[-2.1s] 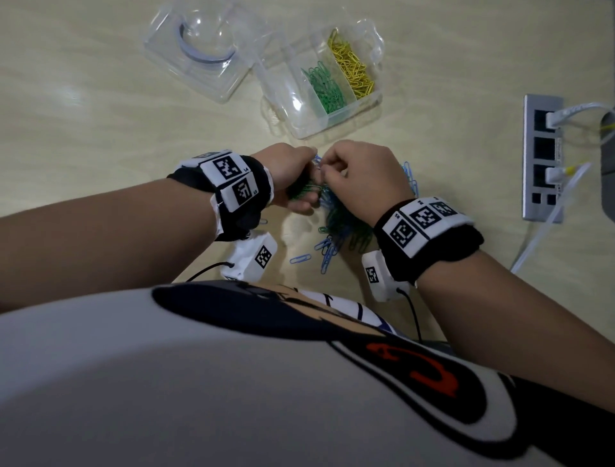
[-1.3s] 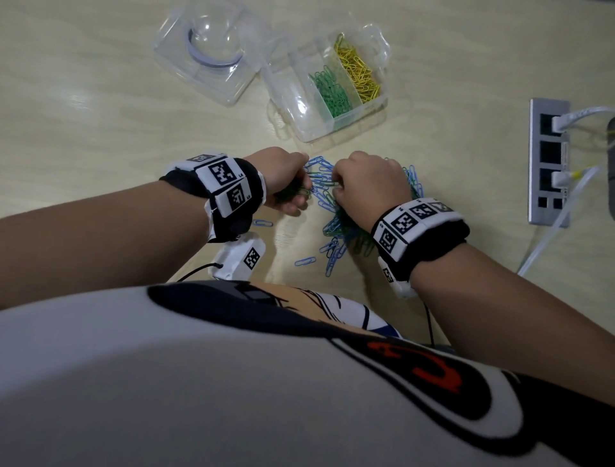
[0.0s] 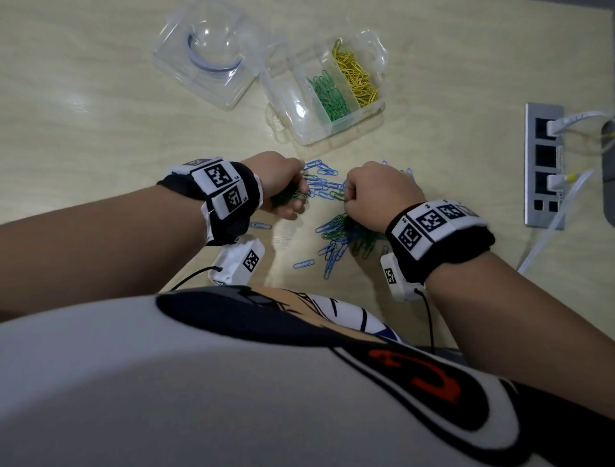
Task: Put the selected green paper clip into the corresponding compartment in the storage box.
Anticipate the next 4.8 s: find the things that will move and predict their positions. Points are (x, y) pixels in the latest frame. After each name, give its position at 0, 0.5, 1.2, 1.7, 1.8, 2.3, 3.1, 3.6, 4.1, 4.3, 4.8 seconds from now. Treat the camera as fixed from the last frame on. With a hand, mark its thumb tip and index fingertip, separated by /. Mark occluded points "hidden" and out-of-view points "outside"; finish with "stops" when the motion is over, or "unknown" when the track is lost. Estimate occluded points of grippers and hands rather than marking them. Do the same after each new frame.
bunch of green paper clips: (287, 195) (290, 195) (275, 186) (278, 187) (279, 186) (292, 192) (330, 201) (329, 204) (329, 207) (327, 208) (344, 211)
pile of blue and green paper clips: (342, 212) (342, 212) (342, 212) (342, 212) (342, 212) (345, 235) (402, 232) (409, 236) (401, 236) (390, 253) (390, 253)
left hand: (302, 163)/(307, 190) (306, 162)/(310, 191) (288, 156)/(293, 180) (292, 155)/(297, 181) (292, 153)/(297, 179) (306, 156)/(311, 188) (349, 166)/(351, 199) (349, 171)/(350, 203) (350, 174)/(351, 207) (348, 174)/(348, 208) (366, 181)/(368, 206)
right hand: (351, 196)/(347, 195) (328, 190)/(333, 189) (339, 178)/(334, 179) (317, 178)/(323, 172) (321, 181)/(327, 172) (325, 189)/(332, 183) (400, 226)/(401, 223) (411, 205)/(399, 187) (379, 205)/(383, 194) (394, 198)/(391, 200) (369, 202)/(365, 193)

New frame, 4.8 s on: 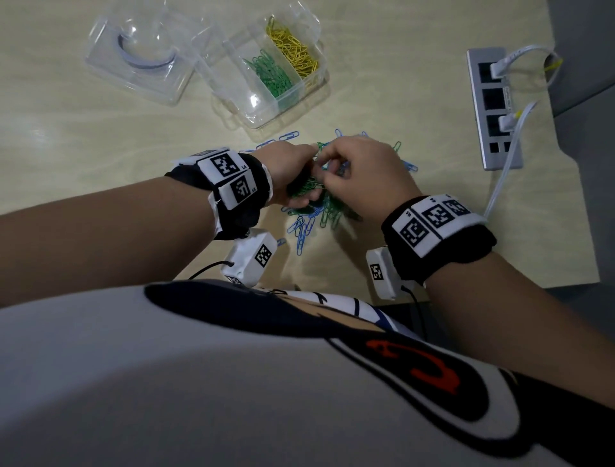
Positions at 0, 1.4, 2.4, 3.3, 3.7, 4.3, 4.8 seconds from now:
bunch of green paper clips: (303, 184) (300, 178) (285, 182) (300, 175) (292, 179) (293, 179) (285, 174)
green paper clip: hidden hidden (330, 172) (320, 155) hidden hidden hidden
left hand: (319, 150)/(325, 174) (312, 135)/(323, 165) (294, 136)/(306, 176) (305, 125)/(320, 167) (298, 128)/(312, 170) (299, 133)/(310, 170) (292, 129)/(303, 165)
right hand: (324, 170)/(318, 162) (316, 166)/(311, 156) (337, 171)/(340, 169) (329, 148)/(318, 144) (340, 177)/(343, 178) (327, 147)/(315, 143) (325, 139)/(325, 137)

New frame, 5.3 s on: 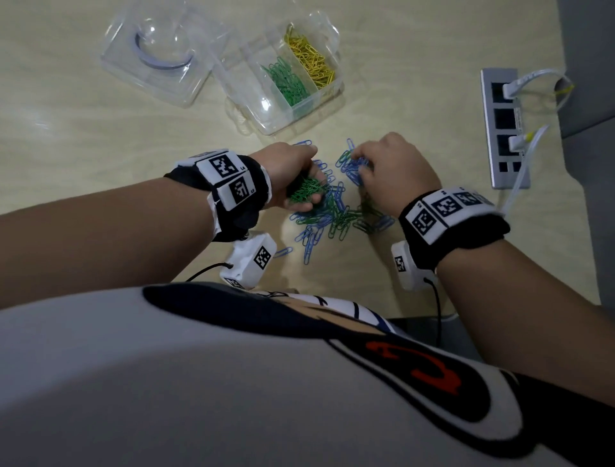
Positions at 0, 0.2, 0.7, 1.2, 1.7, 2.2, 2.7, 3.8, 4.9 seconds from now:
right hand: (363, 163)/(355, 156) (384, 171)/(376, 163) (353, 150)/(354, 155) (343, 151)/(343, 152) (388, 149)/(388, 153) (383, 157)/(375, 153) (366, 157)/(361, 152) (390, 150)/(385, 147) (380, 152)/(383, 147)

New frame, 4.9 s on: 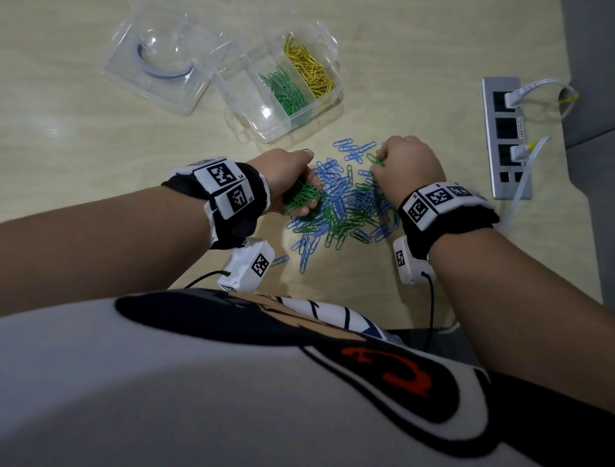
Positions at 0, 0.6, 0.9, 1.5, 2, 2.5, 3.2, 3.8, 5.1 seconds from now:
right hand: (379, 161)/(382, 156) (301, 194)/(304, 190) (385, 152)/(387, 149) (352, 165)/(360, 169) (347, 167)/(356, 175) (310, 180)/(314, 178) (365, 170)/(362, 170) (336, 167)/(342, 161) (389, 190)/(381, 187)

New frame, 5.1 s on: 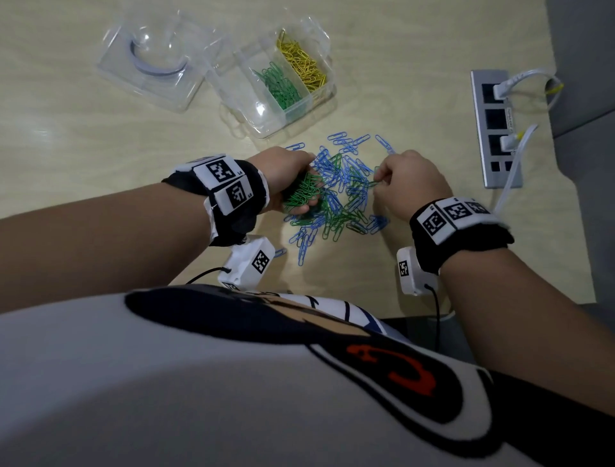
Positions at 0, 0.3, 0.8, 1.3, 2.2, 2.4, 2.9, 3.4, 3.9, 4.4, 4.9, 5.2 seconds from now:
left hand: (313, 154)/(318, 180) (318, 153)/(323, 181) (320, 155)/(324, 177) (313, 153)/(318, 173) (315, 155)/(319, 176) (314, 152)/(318, 174) (315, 160)/(321, 175) (304, 151)/(310, 174) (310, 165)/(315, 170) (304, 151)/(313, 167) (305, 158)/(311, 167) (297, 152)/(311, 173)
right hand: (384, 181)/(376, 179) (377, 177)/(378, 181) (382, 153)/(381, 151) (409, 171)/(397, 172) (393, 175)/(383, 167) (385, 180)/(388, 179) (317, 171)/(313, 166) (342, 162)/(346, 167) (301, 171)/(299, 170) (304, 158)/(303, 155) (303, 179)/(302, 178) (341, 175)/(346, 181)

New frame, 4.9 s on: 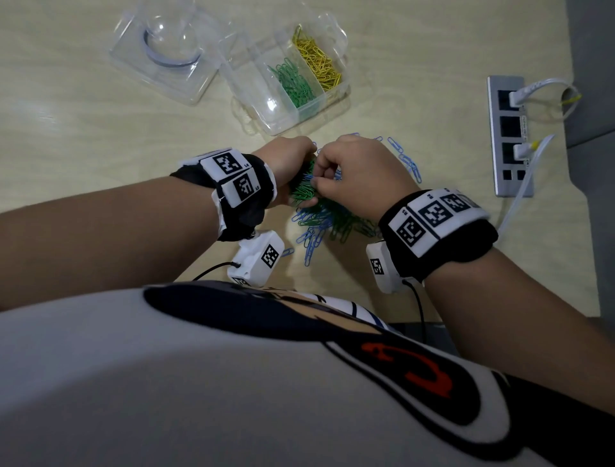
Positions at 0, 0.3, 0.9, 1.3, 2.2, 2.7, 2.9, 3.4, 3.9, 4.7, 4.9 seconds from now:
bunch of green paper clips: (304, 185) (306, 181) (302, 182) (306, 186) (312, 185) (311, 186) (314, 188) (314, 191) (316, 188) (311, 188) (310, 188)
left hand: (317, 158)/(323, 167) (309, 151)/(323, 174) (307, 153)/(322, 177) (316, 159)/(323, 170) (318, 158)/(330, 181) (319, 159)/(331, 182) (321, 160)/(332, 184) (323, 165)/(331, 182) (321, 161)/(333, 182) (317, 160)/(328, 183) (317, 161)/(327, 181)
right hand: (315, 179)/(314, 179) (353, 177)/(357, 184) (347, 155)/(358, 161) (319, 180)/(320, 177) (377, 170)/(373, 170) (408, 180)/(390, 181) (370, 177)/(379, 184) (333, 183)/(339, 181) (375, 183)/(383, 188) (356, 187)/(363, 187) (356, 190)/(365, 189)

